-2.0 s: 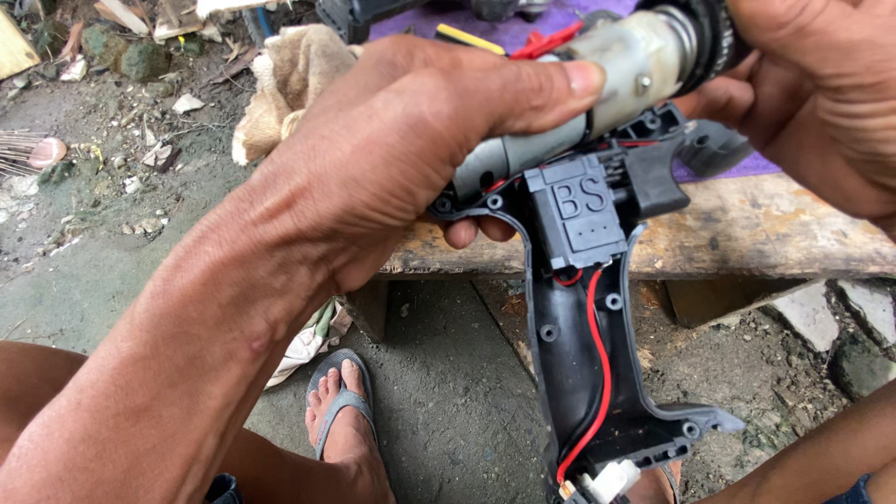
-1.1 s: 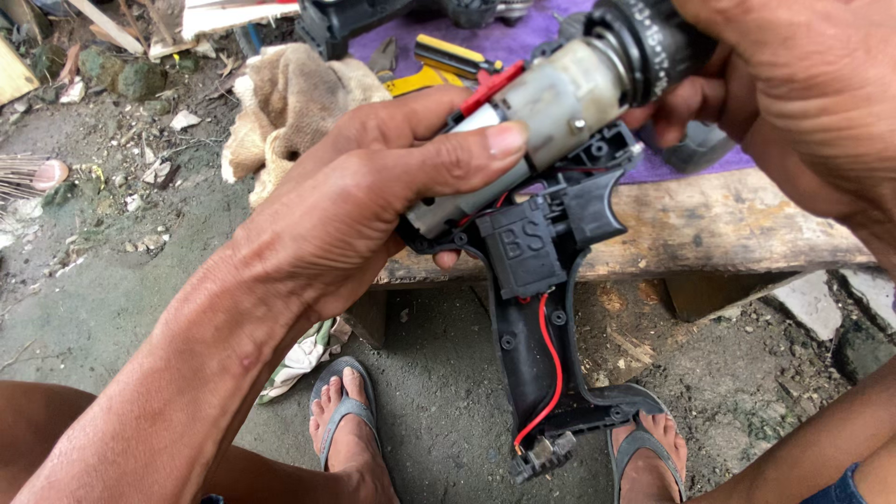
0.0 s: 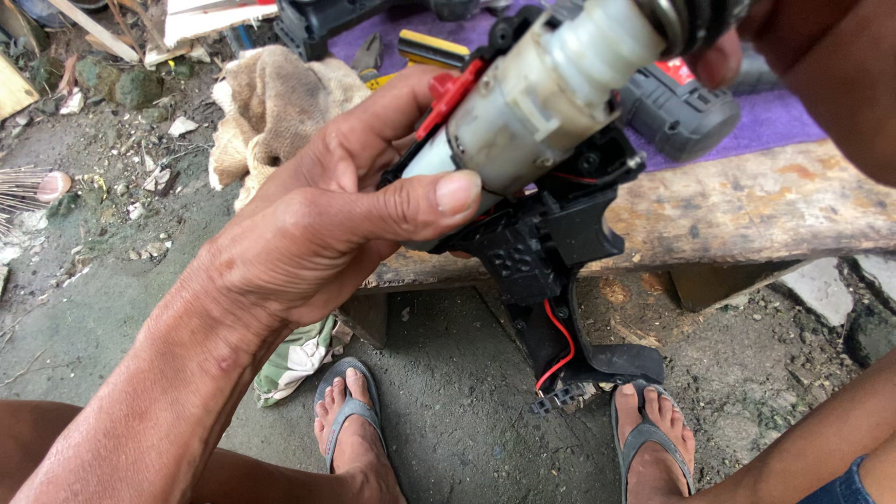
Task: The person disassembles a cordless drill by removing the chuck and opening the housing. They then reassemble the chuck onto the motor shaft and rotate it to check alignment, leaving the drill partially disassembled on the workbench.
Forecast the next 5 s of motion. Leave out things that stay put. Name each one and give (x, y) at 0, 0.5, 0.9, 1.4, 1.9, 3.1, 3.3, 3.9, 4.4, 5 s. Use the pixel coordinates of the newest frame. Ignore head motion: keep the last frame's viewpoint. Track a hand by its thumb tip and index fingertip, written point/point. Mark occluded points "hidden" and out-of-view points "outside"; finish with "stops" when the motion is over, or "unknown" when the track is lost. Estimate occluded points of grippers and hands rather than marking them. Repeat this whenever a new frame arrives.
opened cordless drill body with exposed motor: (512, 235) (503, 228) (504, 210) (502, 207) (501, 196) (485, 176) (476, 162) (475, 144) stops
black numbered chuck collar: (711, 14) (698, 10) (691, 14) (698, 30) (684, 33) (660, 37) (665, 35) (691, 41) (676, 51) (684, 45)
left hand: (488, 188)/(504, 86) (482, 155)/(504, 70) (498, 114)/(518, 70) (527, 146)/(535, 44) (485, 85)/(516, 132) (457, 62)/(489, 128) (447, 53)/(480, 117) (431, 37)/(461, 91) (430, 35)/(456, 91) (429, 28)/(458, 84)
right hand: outside/(705, 30) outside/(710, 45) outside/(702, 34) outside/(672, 24) outside/(661, 17) outside outside outside outside/(634, 52) outside/(651, 32)

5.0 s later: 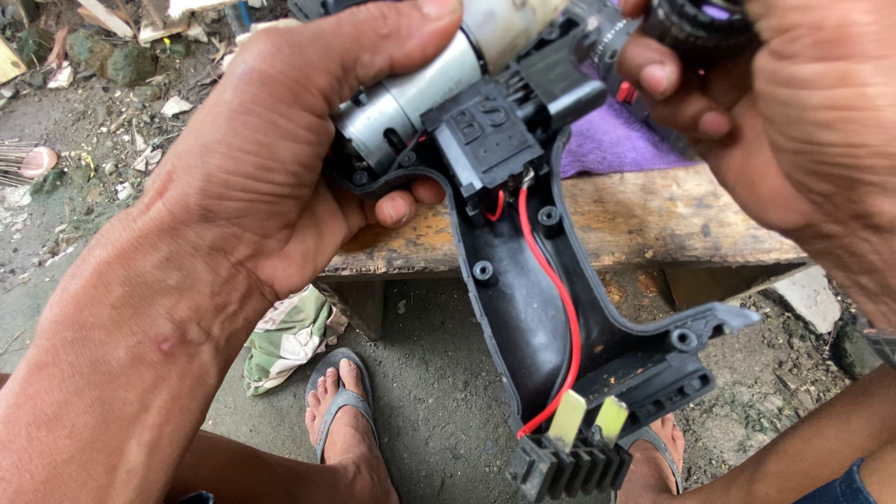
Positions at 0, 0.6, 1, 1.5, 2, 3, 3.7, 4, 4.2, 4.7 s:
opened cordless drill body with exposed motor: (480, 123) (484, 134) (488, 144) (481, 149) (487, 156) (504, 181) (501, 168) (506, 162) (510, 168) (497, 168)
black numbered chuck collar: (703, 25) (675, 33) (688, 20) (703, 6) outside hidden hidden (691, 13) (681, 14) (765, 16)
left hand: outside/(466, 60) (445, 3)/(474, 68) (457, 14)/(474, 85) (450, 27)/(474, 104) (460, 37)/(476, 107) (506, 79)/(518, 27) (487, 43)/(503, 83) (485, 36)/(494, 90) (493, 46)/(479, 102) (480, 30)/(510, 54)
right hand: outside/(668, 11) outside/(661, 49) outside/(638, 41) outside/(687, 38) outside/(748, 4) outside/(677, 5) (721, 2)/(674, 10) outside outside outside

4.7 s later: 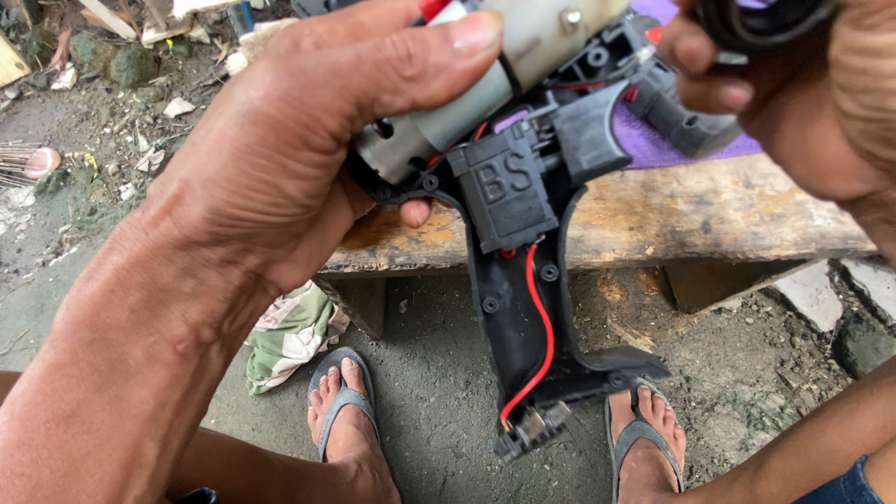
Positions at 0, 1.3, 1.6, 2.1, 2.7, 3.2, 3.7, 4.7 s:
opened cordless drill body with exposed motor: (500, 168) (483, 192) (455, 214) (424, 261) (436, 248) (447, 269) (445, 286) (440, 290)
black numbered chuck collar: (764, 20) (760, 46) (744, 23) (656, 174) (653, 214) (700, 187) (719, 174) (714, 168)
left hand: (485, 32)/(513, 56) (475, 83)/(496, 65) (452, 137)/(469, 117) (433, 233)/(433, 181) (460, 246)/(444, 137) (439, 253)/(446, 169) (412, 245)/(457, 184) (415, 239)/(458, 183)
right hand: outside outside/(686, 32) (628, 46)/(633, 55) (584, 157)/(577, 182) (612, 134)/(596, 207) (608, 149)/(602, 183) (577, 175)/(594, 169) (581, 201)/(607, 167)

